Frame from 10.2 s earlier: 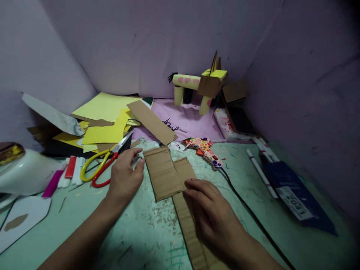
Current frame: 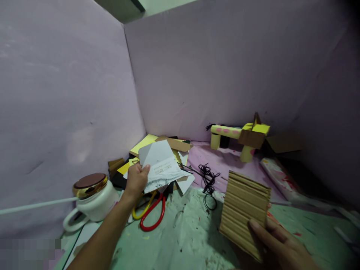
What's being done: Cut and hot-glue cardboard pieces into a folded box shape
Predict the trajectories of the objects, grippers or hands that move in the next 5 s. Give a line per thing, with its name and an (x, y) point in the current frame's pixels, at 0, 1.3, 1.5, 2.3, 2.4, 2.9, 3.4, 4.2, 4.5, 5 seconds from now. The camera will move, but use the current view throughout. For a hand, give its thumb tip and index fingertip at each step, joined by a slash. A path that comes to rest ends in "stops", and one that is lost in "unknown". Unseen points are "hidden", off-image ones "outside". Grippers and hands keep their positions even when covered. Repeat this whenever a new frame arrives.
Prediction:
small corrugated cardboard piece with label: (245, 214) (204, 204) (215, 217) (212, 228) (212, 229) (209, 226) (212, 226) stops
grey-white printed card with brown back: (160, 164) (151, 148) stops
left hand: (148, 162)/(146, 162) (213, 227)/(201, 227) (223, 245)/(210, 241) (208, 246)/(203, 251) (207, 245)/(202, 250) (206, 241)/(198, 248) (208, 240)/(208, 233) (221, 251)/(226, 237) (225, 256)/(228, 238) (208, 267)/(224, 237)
right hand: (249, 216)/(240, 210) outside/(282, 255) outside outside outside outside outside/(234, 262) outside stops

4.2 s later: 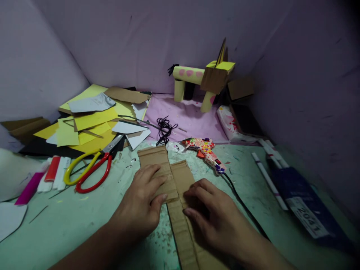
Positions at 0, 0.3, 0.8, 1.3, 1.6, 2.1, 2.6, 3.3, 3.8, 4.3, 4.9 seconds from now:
small corrugated cardboard piece with label: (159, 175) (158, 174) (159, 175) (133, 165) (176, 203) (164, 194) (151, 169) (153, 175) (169, 220) (190, 155) (193, 142)
long notched cardboard piece: (187, 214) (187, 214) (187, 214) (187, 214) (187, 214) (188, 217) (189, 219) (188, 218) (180, 220) stops
red and yellow scissors: (96, 164) (96, 164) (96, 164) (96, 164) (96, 164) (96, 164) (96, 164) (96, 164) (96, 164) (104, 156) (51, 150)
left hand: (161, 192)/(167, 179) (164, 193)/(170, 179) (148, 205)/(167, 179) (93, 172)/(93, 156) (147, 164)/(147, 168) (157, 191)/(155, 179) (150, 170)/(143, 171) (150, 172)/(144, 173) (167, 198)/(167, 202) (99, 168)/(103, 158) (77, 138)/(79, 147)
right hand: (190, 208)/(184, 202) (191, 208)/(184, 203) (191, 207)/(183, 203) (197, 198)/(197, 177) (234, 199)/(193, 222) (179, 241)/(158, 225) (192, 201)/(183, 197) (191, 200)/(181, 199) (182, 213)/(176, 186) (203, 156)/(204, 153) (207, 152)/(206, 146)

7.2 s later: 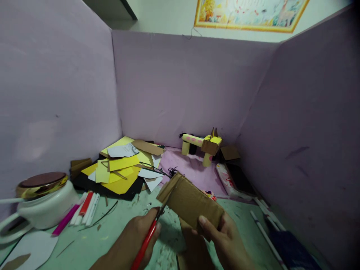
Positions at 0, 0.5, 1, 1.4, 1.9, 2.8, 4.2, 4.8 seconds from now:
small corrugated cardboard piece with label: (191, 203) (143, 182) (135, 190) (181, 213) (177, 207) (175, 206) (171, 221) (173, 219)
red and yellow scissors: (154, 224) (114, 215) (37, 219) (149, 214) (156, 208) (156, 213) (154, 222) (138, 202)
left hand: (158, 222)/(160, 227) (129, 201)/(136, 210) (77, 193)/(79, 194) (164, 210)/(156, 201) (171, 210)/(165, 200) (172, 211)/(164, 209) (168, 229)/(165, 216) (139, 200)/(128, 195)
right hand: (197, 215)/(197, 207) (162, 183)/(154, 178) (148, 196)/(147, 178) (187, 222)/(188, 209) (185, 215)/(189, 217) (185, 219)/(187, 219) (200, 269)/(192, 237) outside/(191, 238)

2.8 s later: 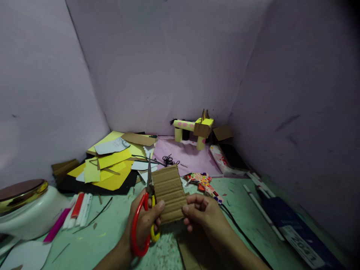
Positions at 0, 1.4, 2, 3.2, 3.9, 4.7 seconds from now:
small corrugated cardboard piece with label: (169, 194) (168, 208) (170, 206) (147, 203) (159, 206) (166, 217)
red and yellow scissors: (148, 205) (149, 213) (132, 196) (137, 192) stops
left hand: (165, 199)/(158, 199) (164, 217)/(161, 204) (133, 194)/(121, 191) (153, 184)/(151, 191) (159, 194)/(155, 188) (161, 235)/(162, 207)
right hand: (178, 205)/(182, 205) (198, 246)/(189, 219) stops

